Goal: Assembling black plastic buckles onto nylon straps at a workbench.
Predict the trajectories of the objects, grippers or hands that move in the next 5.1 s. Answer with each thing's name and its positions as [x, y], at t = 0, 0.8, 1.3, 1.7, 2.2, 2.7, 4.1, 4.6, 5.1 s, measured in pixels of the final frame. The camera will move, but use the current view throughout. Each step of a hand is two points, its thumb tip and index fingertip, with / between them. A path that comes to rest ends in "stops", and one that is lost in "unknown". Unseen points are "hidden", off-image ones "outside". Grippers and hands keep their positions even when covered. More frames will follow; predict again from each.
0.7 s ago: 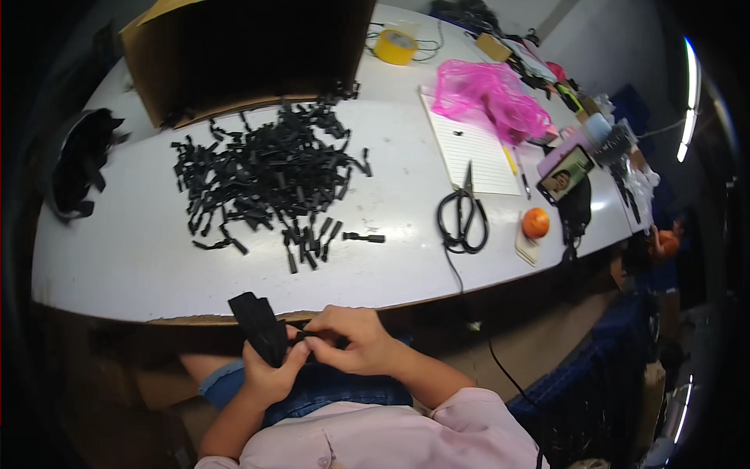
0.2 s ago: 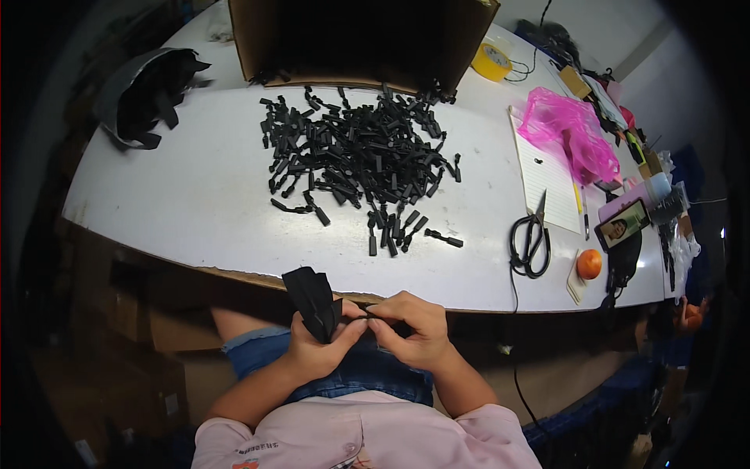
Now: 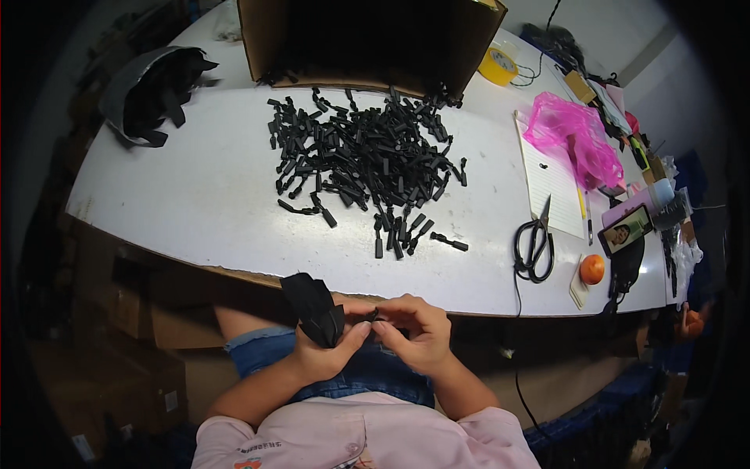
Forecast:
bundle of black nylon straps: [315, 308] [318, 291] [318, 292] [317, 298] [317, 296] [327, 305] [354, 289] [319, 283] [316, 282]
left hand: [366, 326]/[367, 311] [365, 324]/[369, 311] [365, 324]/[371, 313] [365, 323]/[371, 308] [366, 326]/[367, 306] [371, 327]/[371, 319] [377, 323]/[374, 327] [367, 315]/[362, 304] [359, 309]/[363, 306]
right hand: [378, 323]/[379, 312] [379, 324]/[381, 324] [378, 325]/[380, 322] [374, 324]/[375, 322] [379, 324]/[380, 319] [380, 326]/[382, 313] [369, 306]/[370, 285] [377, 317]/[376, 317] [392, 287]/[395, 281]

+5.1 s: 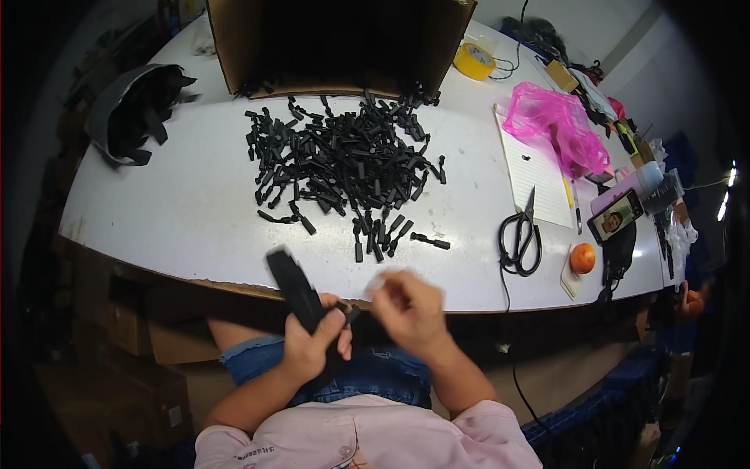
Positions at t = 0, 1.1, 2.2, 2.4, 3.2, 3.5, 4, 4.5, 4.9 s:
bundle of black nylon straps: [296, 290] [322, 305] [308, 299] [319, 300] [300, 304] [298, 304] [292, 296] stops
black plastic buckle: [430, 240] [369, 310] [366, 302] [358, 316] [355, 304] [360, 314] [354, 319] stops
left hand: [340, 314]/[345, 311] [360, 327]/[359, 320] [351, 329]/[349, 322] [356, 331]/[352, 328] [351, 327]/[350, 320] [353, 327]/[349, 308] [341, 329]/[334, 312] stops
right hand: [373, 290]/[376, 284] [377, 321]/[376, 295] [369, 325]/[364, 303] [370, 324]/[367, 307] [368, 323]/[366, 308] [359, 328]/[364, 319] [355, 335]/[356, 328] [353, 326]/[355, 325] [353, 328]/[350, 327]

